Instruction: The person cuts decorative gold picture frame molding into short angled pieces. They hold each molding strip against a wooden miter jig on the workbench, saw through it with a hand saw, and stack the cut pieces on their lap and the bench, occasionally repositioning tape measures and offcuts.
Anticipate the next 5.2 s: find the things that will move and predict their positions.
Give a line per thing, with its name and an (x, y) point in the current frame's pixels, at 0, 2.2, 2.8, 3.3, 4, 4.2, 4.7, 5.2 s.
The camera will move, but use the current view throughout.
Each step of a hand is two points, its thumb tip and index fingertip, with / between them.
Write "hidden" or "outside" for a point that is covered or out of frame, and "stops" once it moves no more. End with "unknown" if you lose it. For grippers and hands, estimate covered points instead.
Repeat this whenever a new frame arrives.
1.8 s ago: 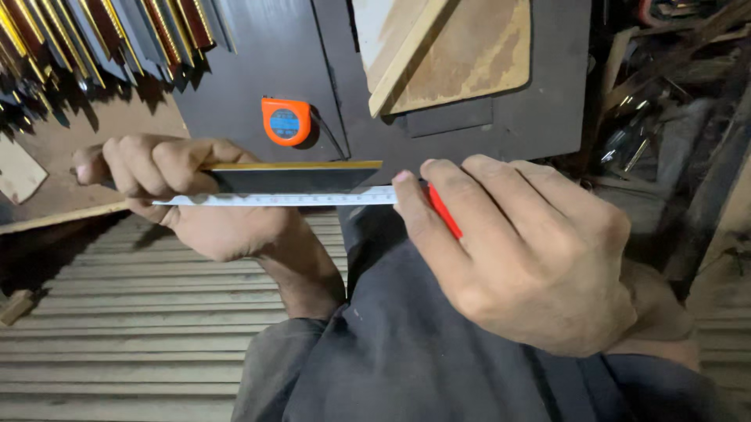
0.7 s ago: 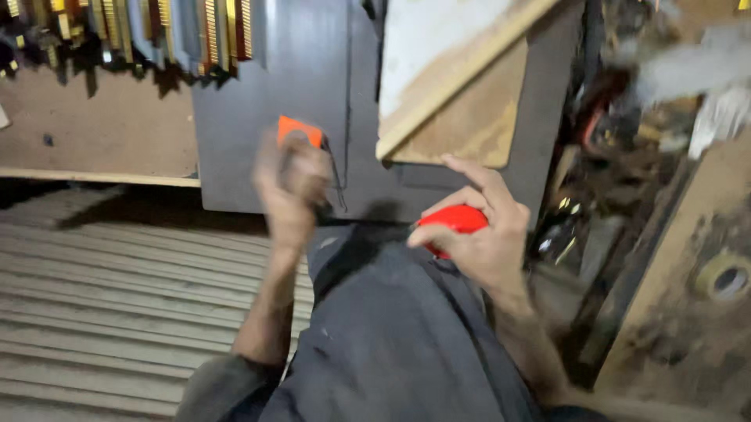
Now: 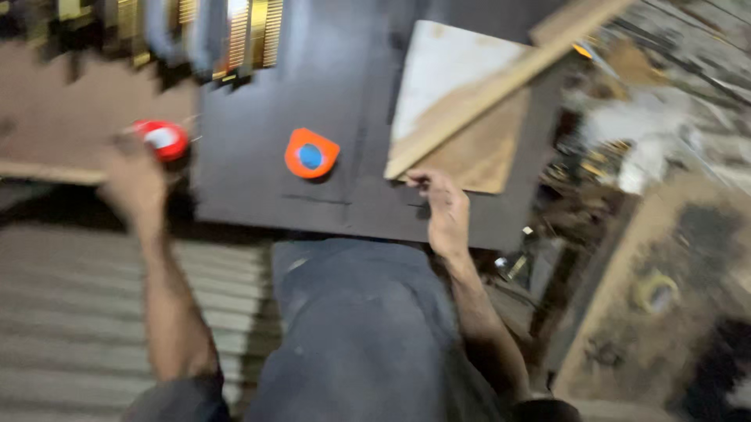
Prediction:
red tape measure: (161, 140) (113, 128) stops
orange tape measure: (311, 155) (305, 149) (305, 150) (290, 156) (182, 158) (125, 139) (140, 130) (140, 130)
wooden miter jig: (464, 108) (475, 19) outside (457, 96) outside (472, 27) (455, 92) (433, 126)
gold and maroon molding strip: hidden (433, 3) outside (434, 105) outside (432, 22) (426, 104) (416, 128)
left hand: (124, 121)/(111, 136) (315, 160)/(316, 153) (278, 177)/(272, 169) (306, 181)/(280, 151) (187, 157)/(161, 151) (148, 143)/(122, 130) (204, 143)/(198, 120) (374, 175)/(362, 154)
right hand: (436, 177)/(414, 170) (450, 21)/outside outside (423, 133)/(411, 117) (445, 6)/outside unknown

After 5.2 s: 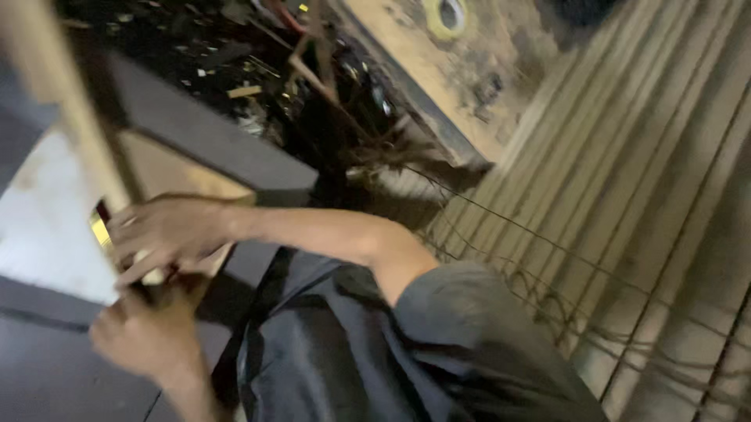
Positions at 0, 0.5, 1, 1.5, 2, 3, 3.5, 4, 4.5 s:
wooden miter jig: (111, 217) (104, 190) stops
black metal C-clamp: (480, 77) (480, 77) (480, 77) (480, 77) (480, 77) (480, 77) (480, 77) (496, 68) (491, 52)
gold and maroon molding strip: (108, 237) (75, 290) (131, 244) (125, 209) (131, 208) (97, 380) stops
left hand: (169, 279)/(133, 291) (135, 280)/(107, 289) (178, 264)/(153, 273) (166, 249)/(110, 259) (167, 249)/(120, 254) (116, 323)/(74, 328) (96, 166)/(67, 148) (61, 209)/(30, 222) (108, 173)/(69, 159)
right hand: (157, 272)/(110, 294) (411, 64)/(412, 61) (454, 32)/(447, 27) (63, 105)/(50, 110) (112, 111)/(72, 121) (104, 99)/(72, 111) (68, 141)/(11, 124) (482, 51)/(494, 62) (457, 34)/(479, 38)

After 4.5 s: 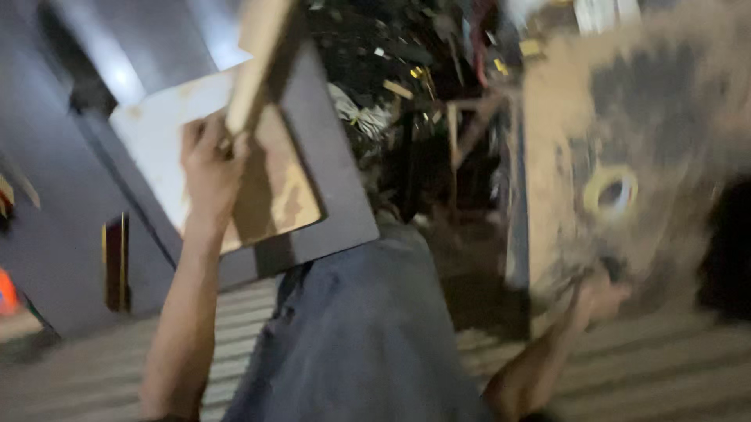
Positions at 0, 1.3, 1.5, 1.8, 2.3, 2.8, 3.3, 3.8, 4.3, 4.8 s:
black metal C-clamp: (608, 272) (256, 113) (275, 113) (253, 117) (272, 108) (256, 108) (265, 113) (252, 114) (264, 115) (264, 117)
left hand: (240, 139)/(225, 115) (256, 122)/(202, 68) (258, 119)/(206, 66) (258, 119)/(206, 67) (256, 122)/(208, 65) (257, 124)/(209, 64) (259, 130)/(216, 77) (261, 134)/(218, 78) (261, 129)/(226, 80) (274, 141)/(261, 99)
right hand: (591, 231)/(611, 247) (272, 125)/(259, 88) (312, 142)/(309, 115) (304, 142)/(300, 139) (319, 91)/(311, 85) (307, 145)/(309, 126) (280, 181)/(302, 168) (316, 72)/(326, 127) (319, 129)/(309, 122) (320, 112)/(323, 122)

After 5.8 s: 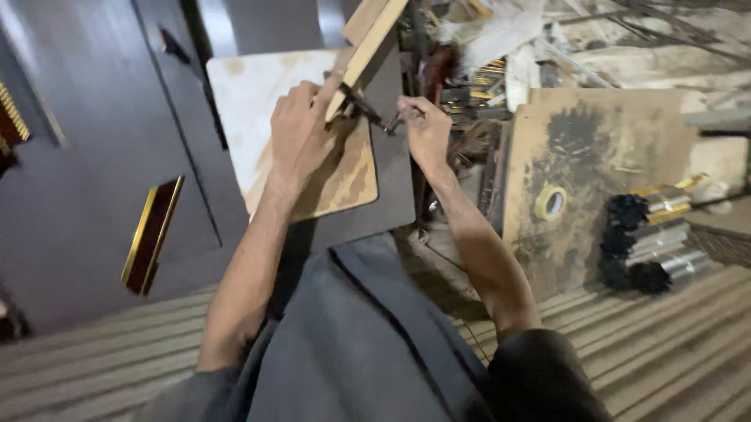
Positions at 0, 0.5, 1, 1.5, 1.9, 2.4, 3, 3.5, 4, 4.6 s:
wooden miter jig: (296, 135) (296, 135) (296, 135) (296, 135) (296, 135) (296, 135) (296, 135) (298, 135) (275, 19) (291, 100)
black metal C-clamp: (358, 102) (348, 88) stops
gold and maroon molding strip: (153, 236) (153, 236) (153, 236) (153, 236) (153, 236) (153, 236) (153, 236) (153, 236) (157, 217) (264, 238)
gold and maroon molding strip: hidden hidden hidden outside (38, 260) (9, 255) (44, 255) (279, 158) (214, 18) (257, 214)
left hand: (347, 114)/(344, 64) (280, 187)/(271, 192) outside outside (25, 293)/(53, 294) outside/(31, 297) (88, 258)/(58, 258) (250, 203)/(240, 200) (170, 235)/(121, 212) (278, 249)/(277, 236)
right hand: (392, 93)/(391, 93) (399, 131)/(386, 128) (396, 140)/(393, 141) (396, 137)/(397, 140) (399, 152)/(399, 156) (395, 155)/(398, 161) (405, 142)/(404, 145) (298, 193)/(292, 168) (257, 37)/(233, 10) (299, 200)/(280, 191)

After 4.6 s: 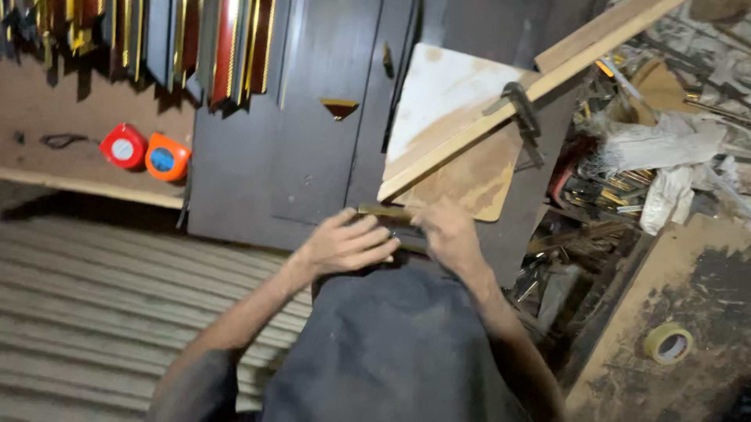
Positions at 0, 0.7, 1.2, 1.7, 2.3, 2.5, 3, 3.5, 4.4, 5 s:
wooden miter jig: (455, 132) (455, 132) (455, 136) (465, 79) (461, 133) (461, 133) (459, 136) (466, 113) (465, 123) (466, 122)
gold and maroon molding strip: (381, 238) (385, 258) stops
gold and maroon molding strip: (390, 215) (390, 247) stops
gold and maroon molding strip: hidden (256, 32) (387, 167) (421, 70) (386, 210) (402, 237) stops
gold and maroon molding strip: hidden hidden hidden hidden (213, 39) (359, 159) (441, 139) (440, 118) (394, 233) (394, 233)
gold and maroon molding strip: hidden hidden hidden hidden hidden hidden hidden (284, 47) (449, 130) (437, 131)
left hand: (387, 253)/(393, 241) (266, 62)/(253, 57) (362, 188)/(354, 171) (320, 106)/(300, 116) (229, 76)/(216, 94) (334, 192)/(325, 173) (406, 170)/(396, 168) (277, 85)/(249, 63) (411, 161)/(406, 151) (273, 94)/(250, 79)
right hand: (419, 219)/(408, 205) (420, 225)/(418, 215) (412, 155)/(412, 141) (449, 77)/(461, 65) (425, 204)/(403, 193) (407, 240)/(394, 227) (451, 177)/(423, 156) (454, 126)/(446, 100) (437, 178)/(430, 151) (446, 147)/(434, 120)

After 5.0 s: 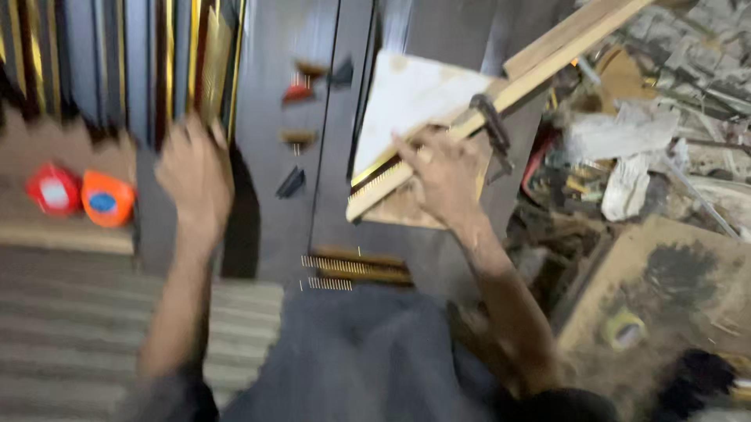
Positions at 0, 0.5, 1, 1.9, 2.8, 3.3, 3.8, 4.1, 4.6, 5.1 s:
wooden miter jig: (426, 141) (427, 146) (427, 146) (435, 82) (427, 146) (427, 89) (421, 156) (427, 156) (426, 160) (436, 83)
gold and maroon molding strip: (397, 154) (352, 271) (362, 273) (362, 273) (362, 273) (362, 273) (362, 273) hidden hidden hidden
gold and maroon molding strip: (215, 70) (228, 106) (329, 179) (392, 78) (365, 261) stops
gold and maroon molding strip: hidden hidden hidden (180, 98) (364, 177) (396, 96) (395, 176) (345, 246) (365, 249) (365, 249)
gold and maroon molding strip: hidden hidden hidden hidden hidden hidden (188, 85) (160, 111) (379, 185) (388, 77)
left hand: (221, 118)/(193, 104) (206, 124)/(192, 123) (292, 206)/(275, 214) (229, 148)/(187, 123) (340, 197)/(334, 187) (281, 127)/(260, 127) (201, 100)/(190, 65) (174, 133)/(126, 95) (347, 206)/(339, 195) (285, 112)/(253, 78)
right hand: (407, 165)/(394, 139) (374, 260)/(369, 244) (390, 221)/(397, 201) (410, 97)/(390, 64) (384, 147)/(390, 135) (419, 106)/(393, 83) (418, 193)/(404, 169) (379, 253)/(368, 236) (377, 194)/(381, 167) (421, 83)/(409, 71)

